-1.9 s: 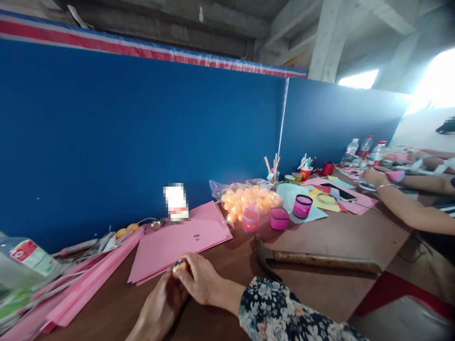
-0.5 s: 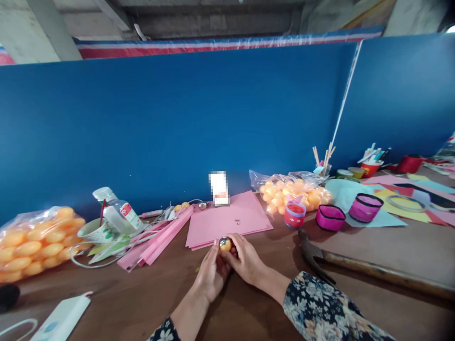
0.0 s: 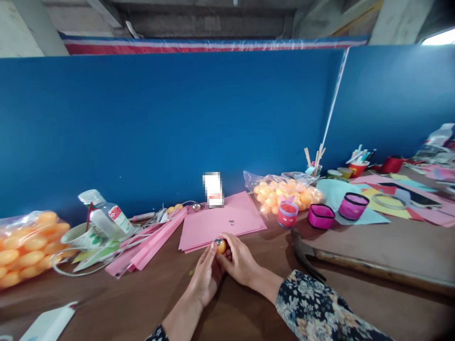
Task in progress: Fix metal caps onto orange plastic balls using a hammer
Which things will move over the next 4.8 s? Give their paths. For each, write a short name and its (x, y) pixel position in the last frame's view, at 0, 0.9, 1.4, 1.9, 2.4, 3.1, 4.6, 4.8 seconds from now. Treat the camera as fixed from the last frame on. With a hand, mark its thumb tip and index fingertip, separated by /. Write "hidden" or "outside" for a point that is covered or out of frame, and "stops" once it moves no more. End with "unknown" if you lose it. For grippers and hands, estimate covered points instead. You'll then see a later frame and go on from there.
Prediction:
left hand: (216, 245)/(223, 238) (218, 246)/(219, 235) (218, 246)/(215, 232) (217, 245)/(217, 235) (216, 246)/(218, 240) (217, 245)/(217, 236) (216, 246)/(218, 240) (216, 245)/(219, 241)

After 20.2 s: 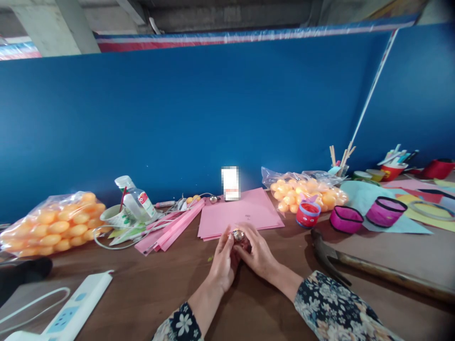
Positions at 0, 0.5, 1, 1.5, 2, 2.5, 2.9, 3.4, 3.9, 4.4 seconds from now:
right hand: (238, 245)/(235, 227) (241, 239)/(236, 230) (241, 238)/(234, 230) (240, 242)/(232, 233) (239, 243)/(234, 233) (238, 245)/(234, 232) (238, 246)/(233, 235) (239, 242)/(237, 228) (242, 240)/(239, 229) (243, 237)/(240, 226)

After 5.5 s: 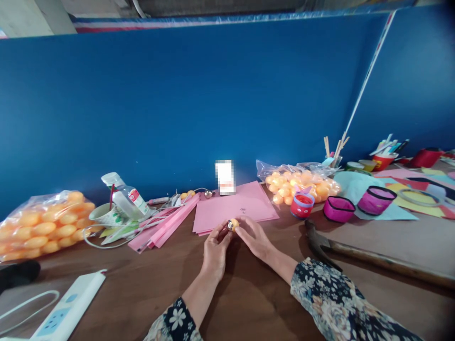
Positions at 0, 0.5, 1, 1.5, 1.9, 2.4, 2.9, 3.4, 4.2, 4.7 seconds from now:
left hand: (233, 233)/(226, 219) (229, 228)/(228, 219) (226, 227)/(225, 219) (226, 227)/(224, 219) (225, 228)/(222, 218) (226, 228)/(223, 219) (227, 228)/(224, 218) (229, 229)/(225, 218) (234, 231)/(227, 218) (232, 232)/(226, 219)
right hand: (236, 229)/(235, 220) (239, 228)/(237, 217) (247, 208)/(245, 208) (245, 210)/(244, 212) (247, 206)/(245, 207) (243, 217)/(242, 217) (241, 221)/(239, 222) (238, 224)/(237, 225) (236, 227)/(236, 228) (235, 226)/(237, 230)

